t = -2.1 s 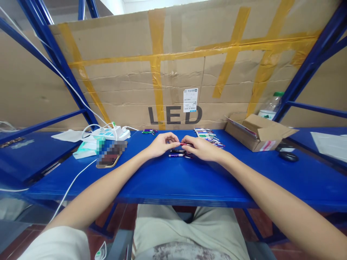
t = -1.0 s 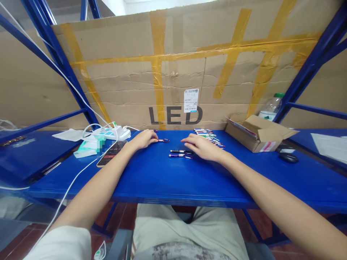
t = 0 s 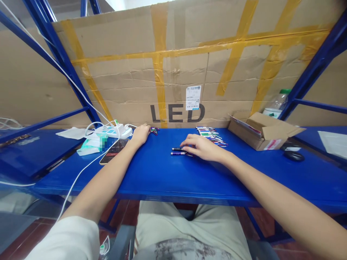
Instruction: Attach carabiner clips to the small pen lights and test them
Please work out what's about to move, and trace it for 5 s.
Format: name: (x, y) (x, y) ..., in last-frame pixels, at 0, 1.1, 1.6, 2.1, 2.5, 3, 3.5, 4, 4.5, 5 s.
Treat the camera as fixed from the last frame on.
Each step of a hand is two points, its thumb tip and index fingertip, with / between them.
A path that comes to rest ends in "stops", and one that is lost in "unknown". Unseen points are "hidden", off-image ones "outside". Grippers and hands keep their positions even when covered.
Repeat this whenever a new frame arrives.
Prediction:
purple pen light: (179, 153) (182, 143) (188, 136) (188, 138) (188, 139) (188, 137) (188, 136) (188, 136) (187, 139) (186, 139)
left hand: (149, 131)/(150, 132) (159, 120)/(161, 125) (156, 116)/(171, 125) (153, 116)/(171, 123) (152, 116)/(171, 124) (153, 116)/(172, 124) (153, 116)/(172, 124) (153, 116)/(172, 124) (153, 116)/(172, 124) (157, 117)/(173, 127)
right hand: (183, 147)/(179, 148) (181, 146)/(182, 145) (187, 139)/(184, 139) (188, 140)/(184, 142) (187, 141)/(184, 144) (188, 140)/(184, 141) (188, 139)/(184, 140) (188, 139)/(185, 140) (186, 141)/(183, 143) (186, 142)/(180, 142)

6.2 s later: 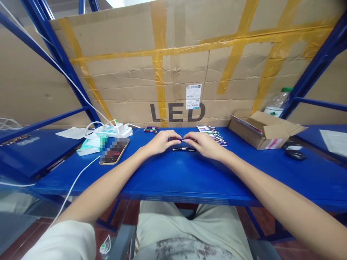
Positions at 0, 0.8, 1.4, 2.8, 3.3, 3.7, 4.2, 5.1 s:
purple pen light: (182, 140) (150, 131) (152, 130) hidden hidden hidden hidden hidden
black pen light: (181, 149) (178, 149) (179, 151) (186, 137) stops
left hand: (181, 142)/(182, 141) (147, 133)/(148, 134) (148, 132)/(148, 133) (156, 116)/(174, 125) (155, 115)/(174, 124) (155, 115)/(173, 123) (155, 115)/(174, 124) (185, 140)/(180, 139)
right hand: (185, 140)/(182, 142) (182, 149)/(178, 149) (181, 151)/(181, 152) (186, 140)/(184, 141) stops

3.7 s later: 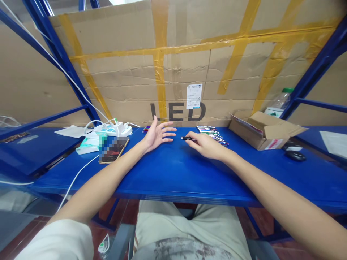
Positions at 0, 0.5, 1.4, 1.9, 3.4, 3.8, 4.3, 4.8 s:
black pen light: (187, 138) (186, 139) (187, 138) (183, 139) (151, 130) (151, 130) hidden hidden
left hand: (155, 114)/(174, 123) (156, 114)/(174, 123) (186, 139)/(180, 139) (181, 140)/(175, 139) (148, 132)/(148, 133) (148, 132)/(148, 132) (147, 132)/(149, 131) (164, 129)/(164, 130)
right hand: (186, 141)/(183, 142) (185, 142)/(183, 143) (186, 141)/(184, 142) (186, 141)/(184, 144) (189, 141)/(188, 144) (202, 128)/(202, 133) (215, 141)/(215, 142) (215, 143)/(215, 143)

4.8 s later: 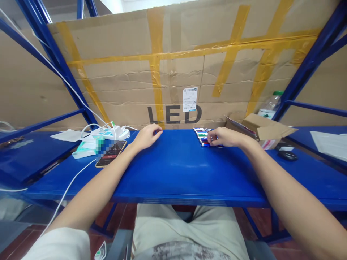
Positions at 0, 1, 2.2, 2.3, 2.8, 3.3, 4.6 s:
blue pen light: (209, 145) (205, 146) (182, 151) (182, 151) (182, 152) (179, 147) (177, 146)
red pen light: hidden hidden (206, 143) (206, 143) (206, 145) (205, 146) (176, 152)
left hand: (162, 131)/(162, 133) (170, 139)/(170, 140) (165, 142)/(164, 143) (167, 142)/(165, 143) (177, 152)/(175, 151) (174, 148)/(172, 147) (167, 141)/(169, 144)
right hand: (211, 145)/(212, 145) (208, 148)/(208, 147) (210, 144)/(210, 143) (211, 144)/(211, 144) (211, 146)/(210, 145) (209, 148)/(210, 147) (181, 151)/(181, 151)

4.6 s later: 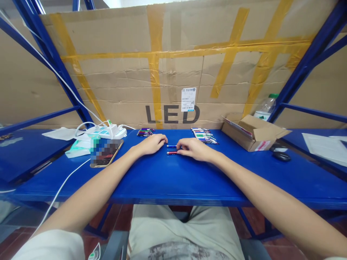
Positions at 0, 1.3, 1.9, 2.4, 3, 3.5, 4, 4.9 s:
blue pen light: (173, 146) (173, 146) (173, 146) (173, 146) (173, 146) (173, 146) (173, 146) (184, 147)
black pen light: hidden (203, 150) (183, 161) (176, 159) (177, 158) (177, 158) (181, 160) hidden
left hand: (164, 141)/(167, 144) (160, 140)/(162, 141) (161, 139)/(162, 140) (159, 139)/(160, 139) (161, 138)/(161, 139) (175, 150)/(175, 150) (179, 161)/(177, 160) (181, 151)/(181, 150)
right hand: (178, 151)/(178, 151) (207, 153)/(208, 151) (189, 162)/(189, 160) (180, 161)/(180, 159) (193, 141)/(193, 143) (190, 161)/(188, 157) (188, 164)/(188, 160) (187, 147)/(191, 147)

